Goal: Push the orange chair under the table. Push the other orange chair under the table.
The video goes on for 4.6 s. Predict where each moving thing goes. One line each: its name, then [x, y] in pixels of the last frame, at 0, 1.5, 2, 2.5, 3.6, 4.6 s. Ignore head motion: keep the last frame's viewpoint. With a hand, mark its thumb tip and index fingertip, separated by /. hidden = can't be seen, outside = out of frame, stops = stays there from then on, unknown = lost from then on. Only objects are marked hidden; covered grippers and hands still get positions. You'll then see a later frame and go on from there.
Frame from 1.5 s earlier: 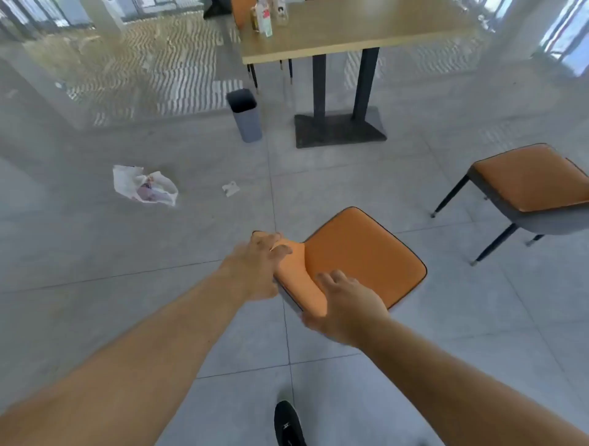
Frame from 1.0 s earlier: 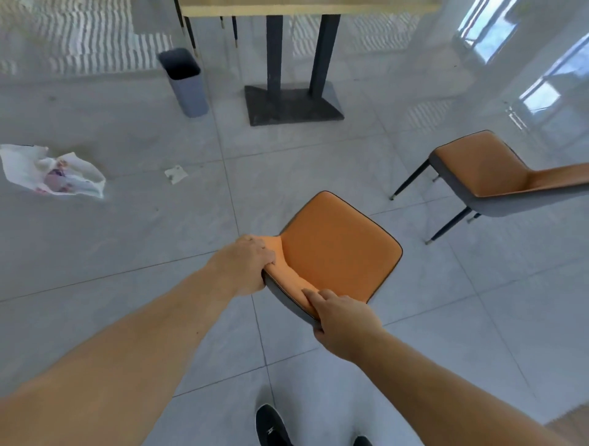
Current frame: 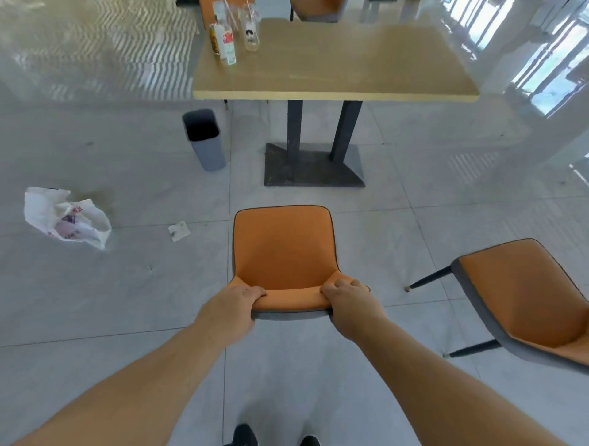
orange chair with grey back: [285, 259] [277, 162] stops
orange chair with grey back: [529, 303] [529, 303] [529, 303] [529, 303] [581, 315] [442, 174]
left hand: [252, 313]/[267, 291] [476, 157]/[470, 129] outside outside outside [496, 184]/[488, 174]
right hand: [335, 306]/[326, 295] [513, 177]/[542, 158] outside outside outside [532, 176]/[523, 172]

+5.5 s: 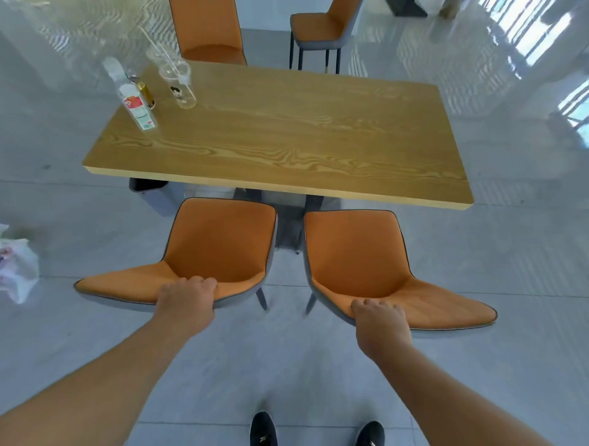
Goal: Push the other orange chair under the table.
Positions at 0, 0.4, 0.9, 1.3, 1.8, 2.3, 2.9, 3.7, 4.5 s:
orange chair with grey back: [207, 253] [210, 254] [223, 224] stops
orange chair with grey back: [368, 267] [355, 267] [369, 249] stops
left hand: [211, 303]/[211, 292] [213, 316]/[214, 309] [288, 264]/[273, 228] outside outside outside outside outside outside
right hand: [365, 321]/[358, 314] [337, 320]/[333, 317] [322, 271]/[338, 243] outside unknown

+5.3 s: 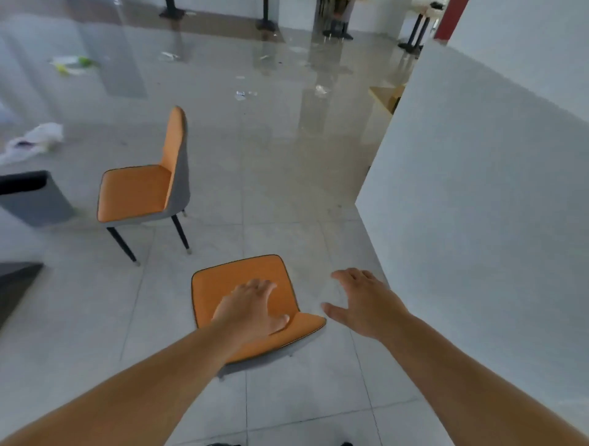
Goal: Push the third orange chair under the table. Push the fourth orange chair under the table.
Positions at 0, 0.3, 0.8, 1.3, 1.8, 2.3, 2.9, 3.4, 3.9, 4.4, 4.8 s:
orange chair with grey back: [248, 308] [247, 309] [216, 315] [67, 381] outside outside outside stops
orange chair with grey back: [147, 184] [147, 184] [147, 184] [147, 184] [147, 184] [147, 184] [147, 184] [147, 184] [151, 165] [97, 173] [22, 187]
left hand: [290, 315]/[273, 280] [267, 375]/[240, 346] [211, 369]/[209, 369] [67, 414]/[51, 417] outside outside [4, 196]/outside [153, 116]/[124, 112] [188, 127]/[174, 129] [125, 146]/[114, 146] [48, 162]/[34, 162]
right hand: [321, 301]/[333, 270] [298, 361]/[292, 326] [264, 332]/[250, 324] [107, 332]/[95, 340] outside outside [24, 187]/[5, 170] [160, 110]/[153, 100] [188, 121]/[171, 118] [130, 136]/[124, 137] [58, 149]/[51, 150]

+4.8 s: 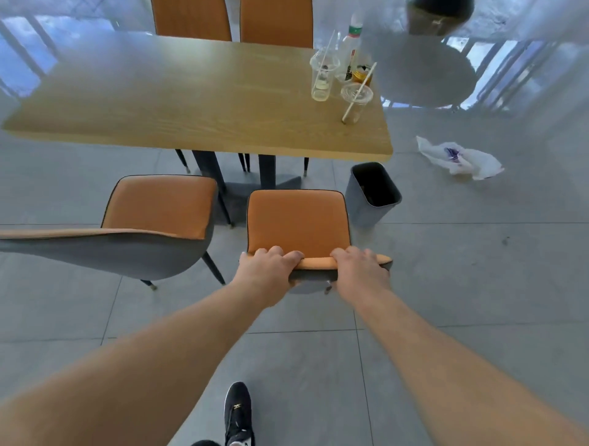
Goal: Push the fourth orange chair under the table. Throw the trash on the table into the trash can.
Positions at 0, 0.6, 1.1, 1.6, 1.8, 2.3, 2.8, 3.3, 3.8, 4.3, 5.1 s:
orange chair with grey back: [147, 223] [147, 223] [147, 223] [145, 221] [148, 224] [155, 252] stops
orange chair with grey back: [299, 232] [297, 215] [293, 219] [289, 219] [278, 219] [360, 151] stops
left hand: [301, 274]/[301, 253] [235, 255]/[227, 226] [142, 235]/[133, 231] [130, 234]/[126, 239] [135, 235]/[131, 242] [161, 231]/[158, 213] outside outside outside outside [441, 23]/[408, 37]
right hand: [339, 273]/[335, 264] [300, 252]/[301, 236] [267, 242]/[260, 242] [260, 243]/[253, 239] [237, 248]/[229, 248] [179, 234]/[204, 221] outside outside outside outside [450, 7]/outside

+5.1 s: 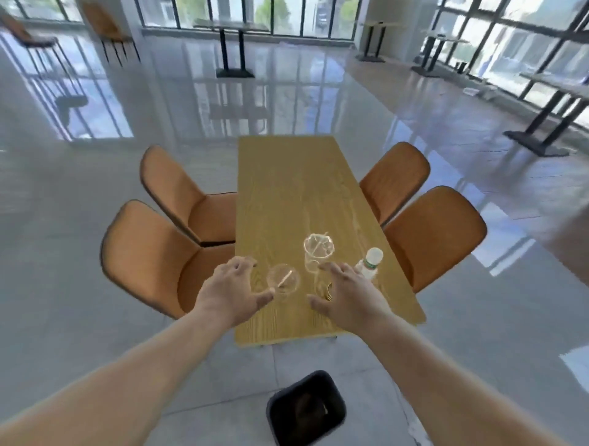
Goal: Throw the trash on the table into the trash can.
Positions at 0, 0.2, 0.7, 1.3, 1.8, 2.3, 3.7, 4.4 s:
short clear plastic cup with straw: [283, 280] [283, 280] [283, 280] [327, 337] [312, 369] hidden hidden hidden
tall clear plastic cup with lid and straw: [318, 251] [318, 251] [318, 251] [318, 251] [318, 251] [318, 251] [312, 358] [303, 374]
gold drink can: [335, 295] [335, 295] [335, 295] [335, 295] [335, 295] [325, 311] hidden hidden
clear plastic bottle with white cap: [367, 267] [367, 267] [367, 267] [367, 267] [367, 267] [367, 267] [367, 267] [355, 269]
left hand: [275, 287]/[253, 259] [270, 305]/[248, 281] [287, 308]/[261, 288] [290, 313]/[276, 292] stops
right hand: [308, 296]/[322, 265] [285, 292]/[302, 256] [271, 295]/[286, 260] [320, 357]/[328, 316] [317, 351]/[322, 329] [315, 319]/[326, 288] [300, 372]/[310, 334] [341, 271]/[354, 261]

